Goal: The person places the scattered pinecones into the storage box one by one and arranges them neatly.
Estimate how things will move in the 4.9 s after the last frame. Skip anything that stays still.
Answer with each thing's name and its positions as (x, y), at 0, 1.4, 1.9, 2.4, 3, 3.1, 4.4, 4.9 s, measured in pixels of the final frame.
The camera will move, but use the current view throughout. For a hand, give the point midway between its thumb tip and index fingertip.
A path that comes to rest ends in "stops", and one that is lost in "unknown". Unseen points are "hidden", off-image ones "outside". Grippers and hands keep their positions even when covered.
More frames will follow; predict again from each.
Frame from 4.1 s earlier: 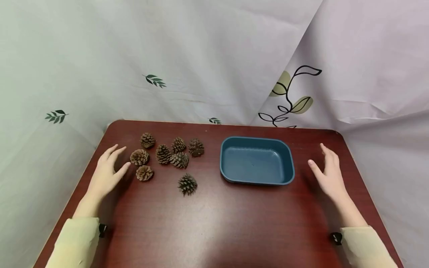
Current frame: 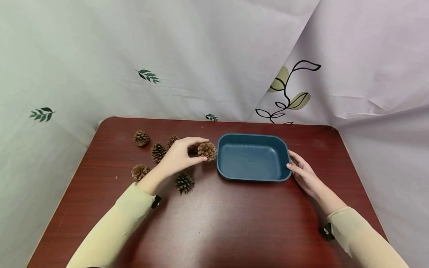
brown pinecone: (207, 151) (231, 166) (230, 167) (232, 169) (227, 168) stops
left hand: (204, 150) (232, 168) (231, 168) (231, 168) (225, 163) (222, 162) (186, 176) (186, 184)

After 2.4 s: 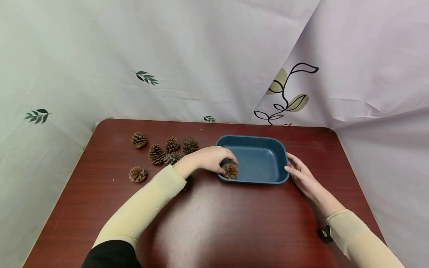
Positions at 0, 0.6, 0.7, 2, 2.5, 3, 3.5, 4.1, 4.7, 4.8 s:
dark spiky pinecone: (188, 185) (188, 185) (188, 185) (188, 185) (182, 179) (183, 179) (183, 176) (184, 176) (186, 173) (187, 170)
left hand: (229, 170) (223, 165) (220, 164) (184, 179) (184, 186) (184, 185) (187, 181) (187, 179) (190, 175) (191, 173)

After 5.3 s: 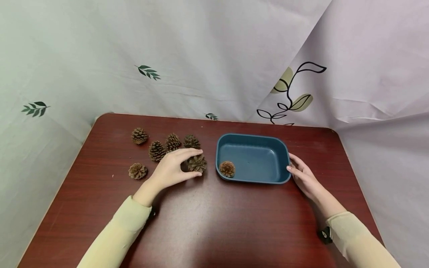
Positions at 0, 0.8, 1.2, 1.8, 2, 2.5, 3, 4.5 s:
dark spiky pinecone: (196, 164) (225, 155) (238, 158) (245, 164) (246, 166) (245, 170) stops
left hand: (198, 165) (228, 155) (242, 160) (250, 168) (250, 169) (249, 173) (248, 173) (239, 164)

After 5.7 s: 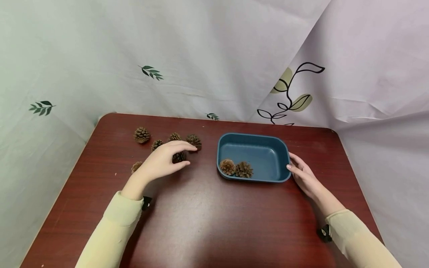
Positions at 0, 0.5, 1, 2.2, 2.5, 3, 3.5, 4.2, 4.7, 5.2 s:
brown pinecone: (136, 167) (136, 167) (136, 167) (140, 168) (139, 168) (138, 168) (137, 169) (150, 164) (170, 160) (191, 158)
left hand: (189, 157) (164, 159) (148, 163) (137, 170) (137, 169) (133, 169) (133, 169) (147, 165) (166, 162) (189, 160)

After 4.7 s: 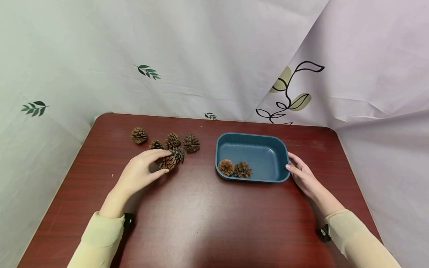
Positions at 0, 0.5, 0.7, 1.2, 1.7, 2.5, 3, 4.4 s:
brown pinecone: (168, 162) (189, 159) (196, 159) (215, 157) (235, 156) (256, 158) (262, 164) (261, 172)
left hand: (164, 163) (187, 161) (195, 160) (215, 158) (236, 158) (259, 160) (267, 168) (264, 175)

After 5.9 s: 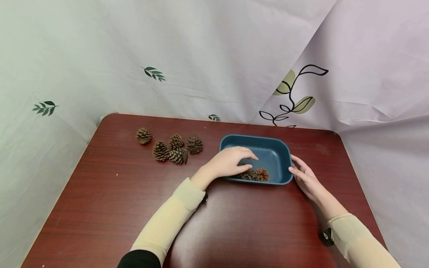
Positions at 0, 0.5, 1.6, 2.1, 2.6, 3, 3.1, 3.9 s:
left hand: (253, 165) (236, 159) (187, 147) (167, 143) (150, 136) (137, 132) (134, 131) (133, 129)

